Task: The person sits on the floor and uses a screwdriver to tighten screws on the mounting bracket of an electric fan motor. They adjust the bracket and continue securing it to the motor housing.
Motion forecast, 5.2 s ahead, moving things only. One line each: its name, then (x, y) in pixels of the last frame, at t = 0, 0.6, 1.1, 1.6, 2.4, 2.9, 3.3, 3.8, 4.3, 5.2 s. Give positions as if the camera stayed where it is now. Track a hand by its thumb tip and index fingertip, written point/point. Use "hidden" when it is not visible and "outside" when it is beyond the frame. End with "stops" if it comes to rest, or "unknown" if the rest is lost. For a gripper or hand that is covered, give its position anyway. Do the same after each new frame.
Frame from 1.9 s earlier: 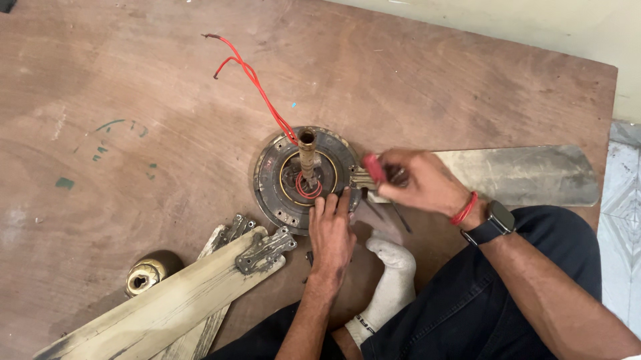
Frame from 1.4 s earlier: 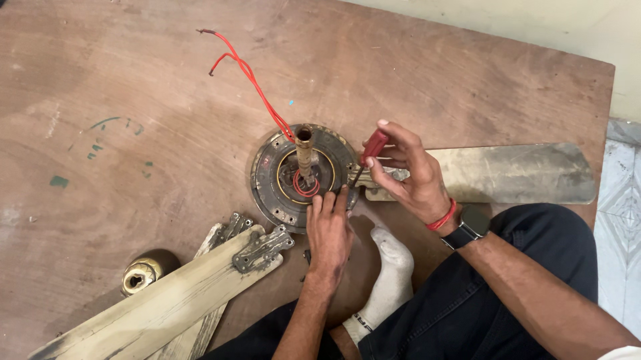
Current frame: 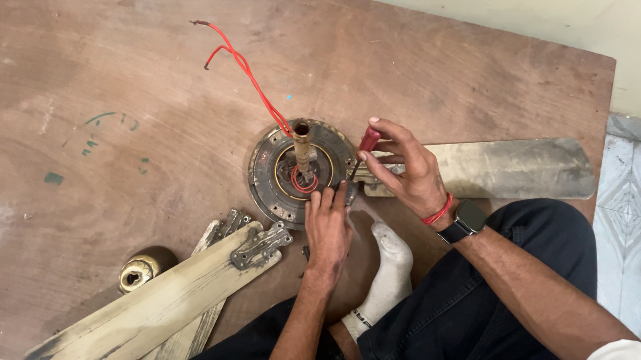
red-handled screwdriver: (365, 150) (363, 151) (357, 161) (358, 162) (361, 161) (366, 159) (368, 157) (367, 156) (367, 154) (372, 155)
right hand: (366, 157)/(376, 119) (365, 158)/(373, 121) (363, 166)/(363, 142) (362, 169)/(362, 149) (359, 171)/(363, 153) (364, 164)/(370, 145) (366, 161)/(372, 140) (368, 157)/(374, 134) (364, 160)/(373, 131) (378, 155)/(395, 131)

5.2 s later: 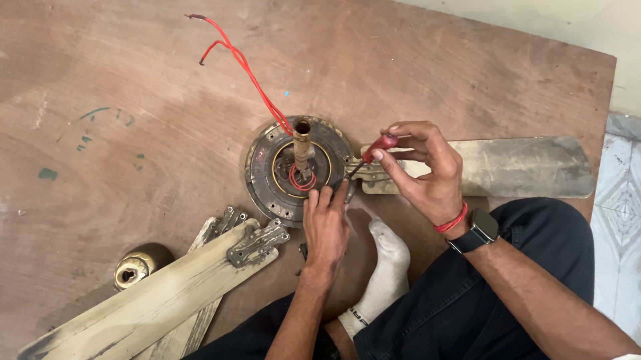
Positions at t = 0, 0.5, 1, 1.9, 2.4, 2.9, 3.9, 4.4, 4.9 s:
right hand: (378, 153)/(395, 129) (381, 158)/(397, 134) (378, 159)/(399, 137) (375, 167)/(391, 149) (377, 167)/(392, 146) (379, 162)/(396, 141) stops

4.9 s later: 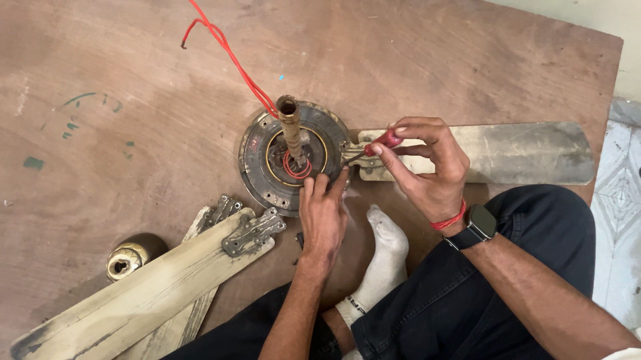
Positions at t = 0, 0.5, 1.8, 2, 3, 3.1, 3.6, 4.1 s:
right hand: (378, 147)/(399, 126) (379, 145)/(398, 125) (380, 144)/(401, 125) (379, 144)/(401, 125) (382, 149)/(392, 128) (380, 151)/(392, 131) (386, 141)/(402, 123) (388, 136)/(405, 119)

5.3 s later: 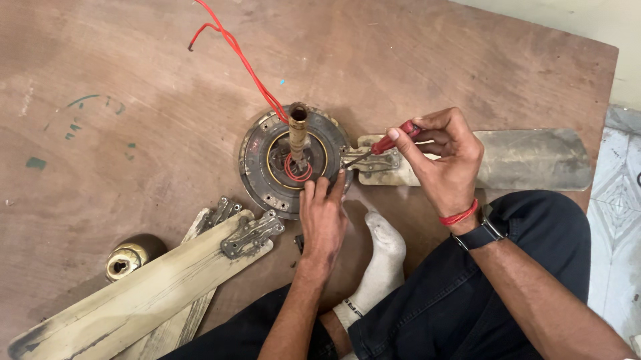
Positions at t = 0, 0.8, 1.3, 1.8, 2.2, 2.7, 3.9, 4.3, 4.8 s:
red-handled screwdriver: (381, 146) (365, 157) (364, 151) stops
right hand: (395, 133)/(420, 127) (371, 166)/(390, 148) (376, 156)/(388, 133) (377, 157)/(387, 134) (377, 157)/(387, 134) (378, 158)/(388, 135) (369, 159)/(382, 144) (370, 158)/(380, 141) (373, 155)/(379, 141)

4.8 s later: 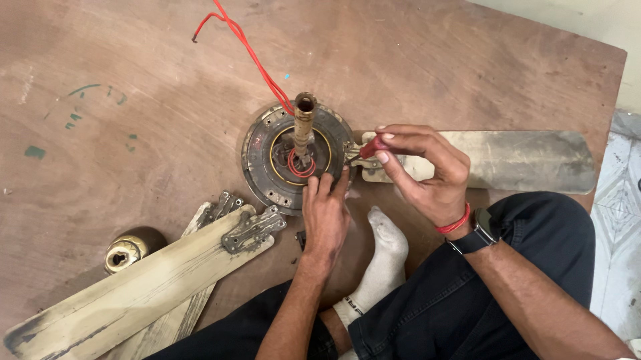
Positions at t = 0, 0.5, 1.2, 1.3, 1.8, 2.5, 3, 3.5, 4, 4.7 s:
right hand: (378, 152)/(386, 138) (381, 150)/(390, 142) (378, 157)/(386, 144) (382, 156)/(384, 143) (380, 157)/(387, 144) (377, 157)/(394, 149) (376, 155)/(396, 149) (377, 155)/(395, 149) (377, 156)/(393, 148) (378, 156)/(387, 143)

